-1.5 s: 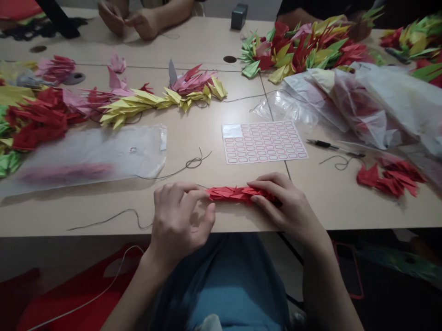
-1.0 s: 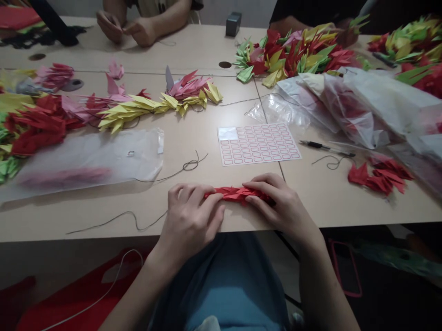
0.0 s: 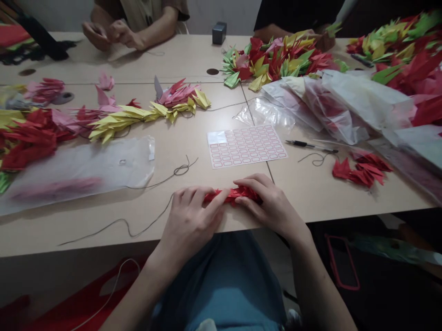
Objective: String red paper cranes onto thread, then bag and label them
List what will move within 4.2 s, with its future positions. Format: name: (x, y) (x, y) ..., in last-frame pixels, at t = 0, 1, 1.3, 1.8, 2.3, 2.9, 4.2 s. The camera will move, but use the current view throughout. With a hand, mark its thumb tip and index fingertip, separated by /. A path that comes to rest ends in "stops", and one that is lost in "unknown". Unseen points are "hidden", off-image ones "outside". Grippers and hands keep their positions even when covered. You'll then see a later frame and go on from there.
left hand: (218, 206)/(226, 191) (225, 208)/(231, 194) (234, 208)/(239, 199) (246, 208)/(250, 195) (248, 210)/(254, 196) (261, 210)/(270, 196) (241, 201)/(240, 201)
right hand: (238, 197)/(233, 184) (261, 201)/(257, 187) (260, 201)/(256, 190) (260, 201)/(256, 190) (263, 202)/(261, 186) (264, 200)/(260, 186) (267, 204)/(263, 195)

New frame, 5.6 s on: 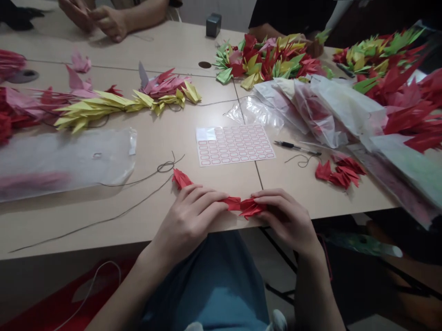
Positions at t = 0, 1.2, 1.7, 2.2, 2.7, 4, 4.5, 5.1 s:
strand of red paper cranes: (222, 201) (225, 202) (227, 201) (227, 198) (221, 192) (222, 191) (223, 194) (222, 199)
left hand: (216, 209)/(228, 208) (219, 210)/(229, 208) (218, 209)/(229, 206) (222, 204)/(230, 201) (224, 201)/(228, 197) (220, 201)/(224, 197) (221, 202)/(228, 198) (226, 207)/(232, 206)
right hand: (263, 209)/(254, 203) (272, 206)/(262, 199) (272, 206)/(262, 199) (264, 204)/(262, 185) (260, 193)/(256, 185) (251, 188)/(253, 186) (241, 198)/(243, 186) (254, 211)/(246, 196)

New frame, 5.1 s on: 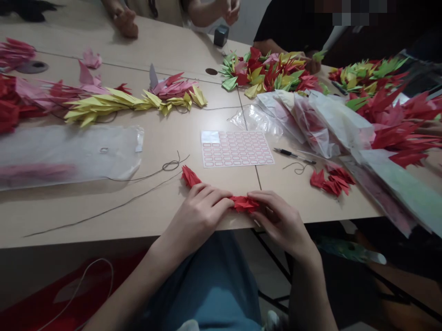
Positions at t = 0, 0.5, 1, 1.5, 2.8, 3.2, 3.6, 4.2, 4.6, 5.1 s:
strand of red paper cranes: (224, 200) (222, 190) (201, 177) (199, 178) (195, 167) (194, 163) (198, 162) stops
left hand: (228, 207)/(234, 206) (225, 198)/(230, 186) (182, 166)/(187, 160) (190, 182)/(197, 160) (189, 168)/(192, 163) (188, 167)/(190, 160) (187, 165)/(190, 160) (187, 165)/(189, 161) (187, 164)/(189, 159) (192, 166)/(196, 162)
right hand: (253, 212)/(247, 197) (237, 198)/(231, 188) (226, 167)/(218, 164) (211, 188)/(201, 173) (205, 170)/(203, 167) (210, 162)/(207, 164) (209, 167)/(206, 159) (206, 167)/(206, 162) stops

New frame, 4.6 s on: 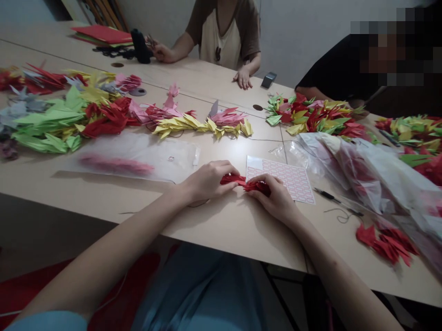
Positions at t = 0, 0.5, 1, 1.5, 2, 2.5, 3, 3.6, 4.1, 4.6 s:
strand of red paper cranes: (244, 184) (245, 185) (251, 183) (258, 182) (267, 182) (262, 184) (259, 179) (259, 183) stops
dark thread: (131, 213) (131, 213) (131, 213) (131, 213) (131, 213) (131, 213) (131, 213) (161, 213) (184, 189) (217, 185)
left hand: (237, 183)/(239, 179) (240, 186)/(243, 183) (243, 187)/(245, 180) (251, 186)/(254, 179) (258, 193)/(258, 180) (257, 189)/(257, 182) (230, 184)/(233, 166) (215, 184)/(214, 185) (226, 180)/(233, 180) (213, 175)/(221, 169)
right hand: (250, 190)/(249, 186) (251, 189)/(249, 184) (250, 190)/(251, 176) (267, 186)/(262, 177) (270, 191)/(272, 166) (273, 189)/(268, 176) (269, 190)/(272, 166) (241, 184)/(234, 180) stops

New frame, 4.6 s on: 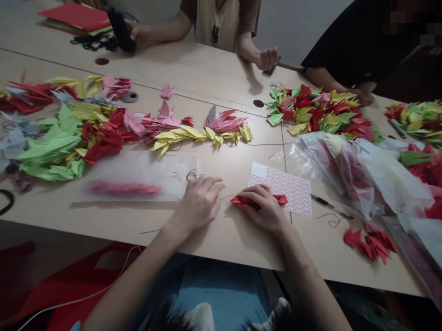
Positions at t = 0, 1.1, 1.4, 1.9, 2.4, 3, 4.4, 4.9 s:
strand of red paper cranes: (259, 200) (256, 196) (248, 191) (256, 193) (256, 189) (255, 190) (247, 191) (255, 192)
dark thread: (218, 198) (196, 206) (189, 205) (186, 191) (186, 191) (186, 191) (213, 187) (210, 199)
left hand: (214, 194)/(221, 186) (195, 195)/(195, 199) (183, 191)/(184, 193) (247, 195)/(246, 189) (249, 192)/(249, 187) (250, 191)/(250, 187) (207, 187)/(212, 190) (198, 201)/(203, 206)
right hand: (242, 202)/(236, 198) (253, 199)/(249, 185) (265, 192)/(261, 183) (261, 195)/(258, 189) (262, 193)/(254, 184) (259, 192)/(251, 185) (226, 189)/(224, 189) (237, 192)/(233, 190)

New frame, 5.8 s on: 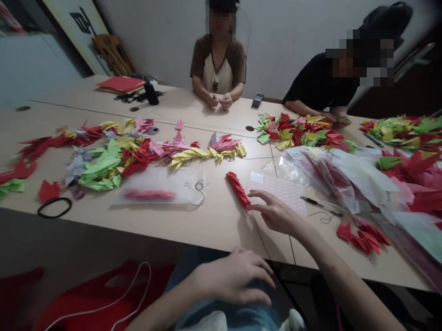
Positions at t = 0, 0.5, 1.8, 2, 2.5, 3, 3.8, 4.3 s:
strand of red paper cranes: (239, 190) (233, 188) (256, 201) stops
frosted plastic bag holding pink cranes: (160, 188) (163, 191) (242, 197) (242, 198) (245, 196) (239, 203) (241, 200) (239, 199)
left hand: (270, 299)/(273, 288) (203, 205)/(201, 200) (249, 238)/(247, 217) (242, 262)/(249, 249) (230, 234)/(241, 231) (240, 200)/(237, 181) (243, 185)/(242, 169) (234, 221)/(236, 208)
right hand: (261, 206)/(246, 207) (235, 192)/(229, 184) (256, 205)/(252, 197) (255, 205)/(251, 198) (257, 205)/(253, 195) (255, 205)/(252, 194) (254, 212)/(251, 197) (257, 214)/(253, 196)

